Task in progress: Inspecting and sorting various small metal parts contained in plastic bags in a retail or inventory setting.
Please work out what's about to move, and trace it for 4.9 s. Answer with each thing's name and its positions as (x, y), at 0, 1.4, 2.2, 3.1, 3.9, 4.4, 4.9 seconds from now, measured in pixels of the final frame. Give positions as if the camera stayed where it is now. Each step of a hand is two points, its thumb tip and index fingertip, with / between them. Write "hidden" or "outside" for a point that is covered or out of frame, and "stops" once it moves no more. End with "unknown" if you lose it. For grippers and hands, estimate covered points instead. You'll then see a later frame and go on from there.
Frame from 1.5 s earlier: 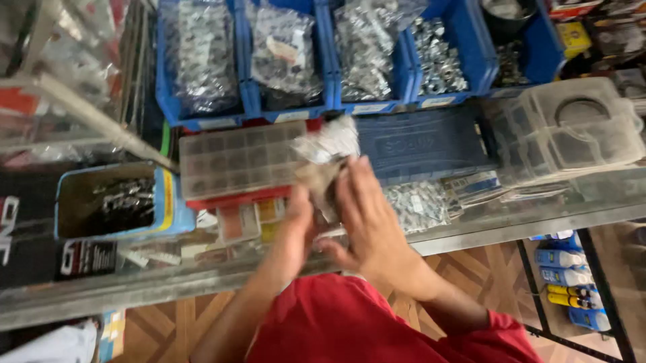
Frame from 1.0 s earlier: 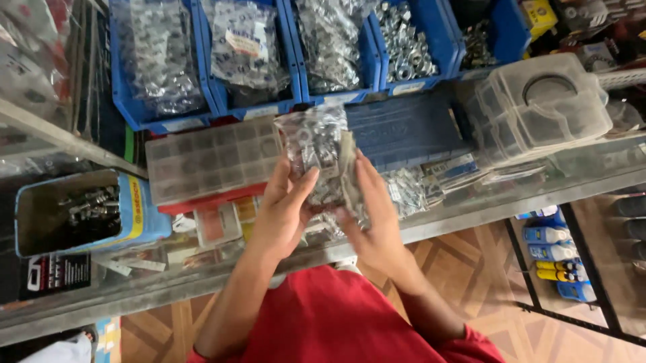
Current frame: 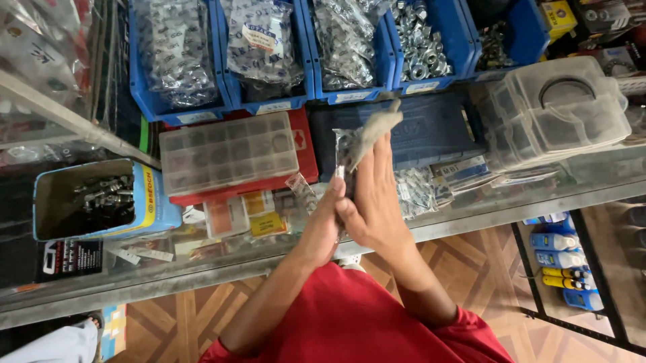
clear plastic bag of metal parts: (346, 161) (265, 162) (292, 25) hidden (262, 72) stops
clear plastic bag of metal nuts: (315, 202) (315, 202) (315, 202) (315, 202) (335, 201) (327, 208) (301, 176)
small grey-brown rag: (371, 133) (407, 172) (294, 74) (297, 57) (370, 208) (351, 228) (319, 194)
left hand: (337, 189)/(346, 173) (268, 141)/(255, 107) (286, 6)/outside unknown
right hand: (333, 201)/(362, 129) (418, 196)/(406, 173) (289, 47)/(298, 49) (283, 64)/(293, 43) (355, 218)/(358, 209) (330, 227)/(337, 211) (322, 203)/(318, 179)

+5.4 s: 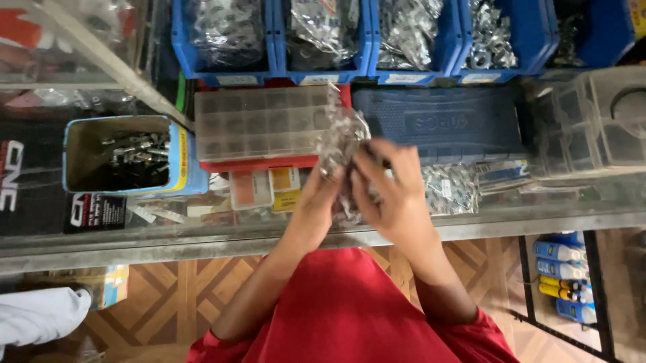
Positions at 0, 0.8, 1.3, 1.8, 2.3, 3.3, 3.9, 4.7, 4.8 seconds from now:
clear plastic bag of metal nuts: (343, 156) (331, 180) (342, 185) (358, 168) (341, 191) (345, 190) (313, 192) (422, 45) (406, 21)
small grey-brown rag: (365, 163) (336, 163) (370, 163) (383, 196) (354, 197) (367, 187) (353, 202) (450, 70) (468, 3)
left hand: (344, 171)/(348, 150) (304, 171)/(326, 150) (337, 172)/(343, 150) (335, 162)/(331, 146) (312, 181)/(359, 164) (346, 230)/(345, 212) (301, 202)/(351, 147) (360, 65)/(352, 2) (347, 21)/outside
right hand: (354, 173)/(352, 153) (321, 167)/(311, 155) (356, 168)/(347, 158) (373, 208)/(370, 177) (350, 206)/(338, 194) (361, 176)/(363, 165) (364, 231)/(354, 223) (427, 60)/(427, 42) (434, 8)/(435, 8)

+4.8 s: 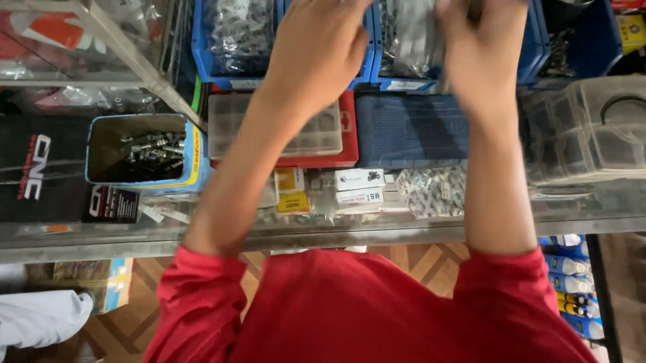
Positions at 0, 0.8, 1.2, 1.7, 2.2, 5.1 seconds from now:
clear plastic bag of metal nuts: (414, 30) (340, 13) (351, 20) (349, 31) (348, 39) hidden
small grey-brown rag: (470, 15) hidden hidden (503, 146) (462, 205) (476, 209)
left hand: (360, 27)/outside (330, 41)/outside (344, 44)/outside unknown
right hand: (439, 19)/(440, 19) (352, 0)/outside (369, 7)/(373, 8) (485, 148)/(467, 130) (444, 211)/(444, 186) (459, 225)/(464, 183)

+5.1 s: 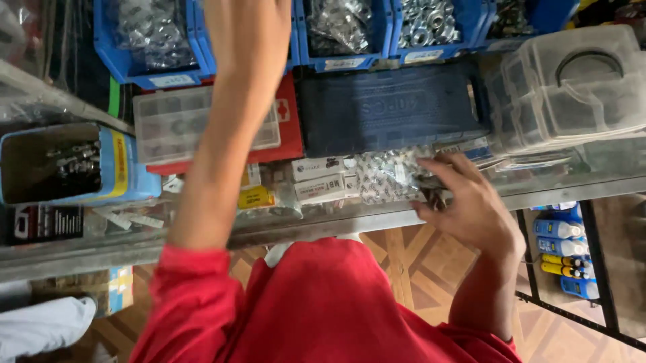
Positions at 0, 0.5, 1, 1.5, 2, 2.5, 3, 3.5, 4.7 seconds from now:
printed plastic bag of metal parts: (392, 175) (378, 179) (345, 183) (307, 161) (265, 173) (238, 199) (209, 237) (184, 231) (264, 174)
small grey-brown rag: (432, 190) (400, 199) (374, 221) (329, 218) (282, 215) (245, 239) (207, 244) (176, 228) (276, 205)
left hand: outside (381, 198)/(351, 168) (359, 211)/(354, 189) (314, 181)/(323, 171) (253, 187)/(268, 175) (220, 208)/(244, 187) (198, 251)/(224, 238) (163, 257)/(192, 223) (217, 192)/(239, 157)
right hand: (416, 209)/(417, 162) (391, 201)/(402, 183) (357, 217)/(360, 204) (334, 194)/(317, 162) (283, 219)/(281, 210) (246, 243)/(238, 227) (206, 235)/(187, 216) (179, 229)/(155, 216) (283, 220)/(261, 218)

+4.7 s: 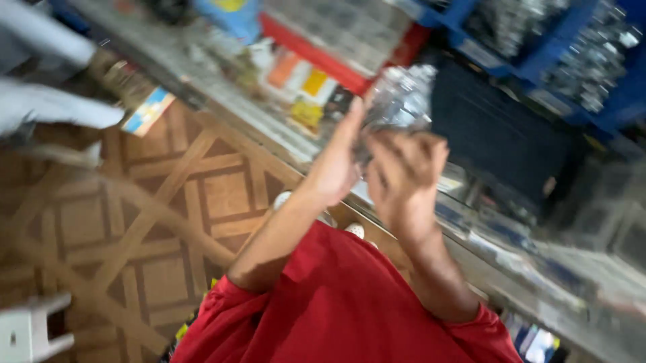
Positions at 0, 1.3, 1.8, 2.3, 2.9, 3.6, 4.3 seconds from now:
printed plastic bag of metal parts: (397, 109) (397, 128) (386, 125) (410, 134) (402, 140) (392, 159) hidden
small grey-brown rag: (382, 141) (391, 152) (433, 169) (425, 164) (415, 157) (412, 156) (441, 180)
left hand: (366, 88)/(381, 80) (372, 143)/(396, 122) (367, 136)/(384, 122) (419, 187)/(420, 111) (371, 141)/(411, 140) (399, 149)/(391, 138) outside
right hand: (373, 157)/(363, 140) (394, 158)/(394, 138) (439, 176)/(428, 176) (384, 188)/(395, 156) (352, 205)/(420, 151) (359, 200)/(419, 147) (433, 186)/(438, 165)

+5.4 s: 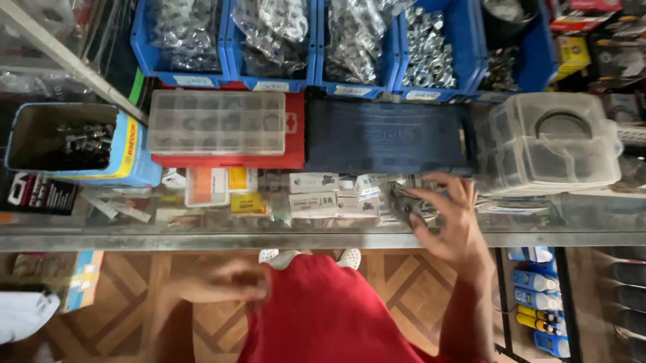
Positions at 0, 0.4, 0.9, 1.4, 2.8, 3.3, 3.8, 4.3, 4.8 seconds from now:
left hand: (260, 294)/(262, 296) (282, 287)/(277, 285) (271, 307)/(271, 304) (261, 247)/(256, 249) (277, 263)/(272, 274) (268, 273)/(269, 271) (281, 272)/(272, 260) (279, 284)/(272, 259) (270, 293)/(273, 265)
right hand: (412, 220)/(409, 191) (402, 213)/(390, 186) (404, 214)/(400, 193) (406, 209)/(403, 191) (409, 219)/(403, 202) (404, 152)/(405, 116) (346, 61)/outside (338, 74)/(355, 34) (336, 78)/(350, 35)

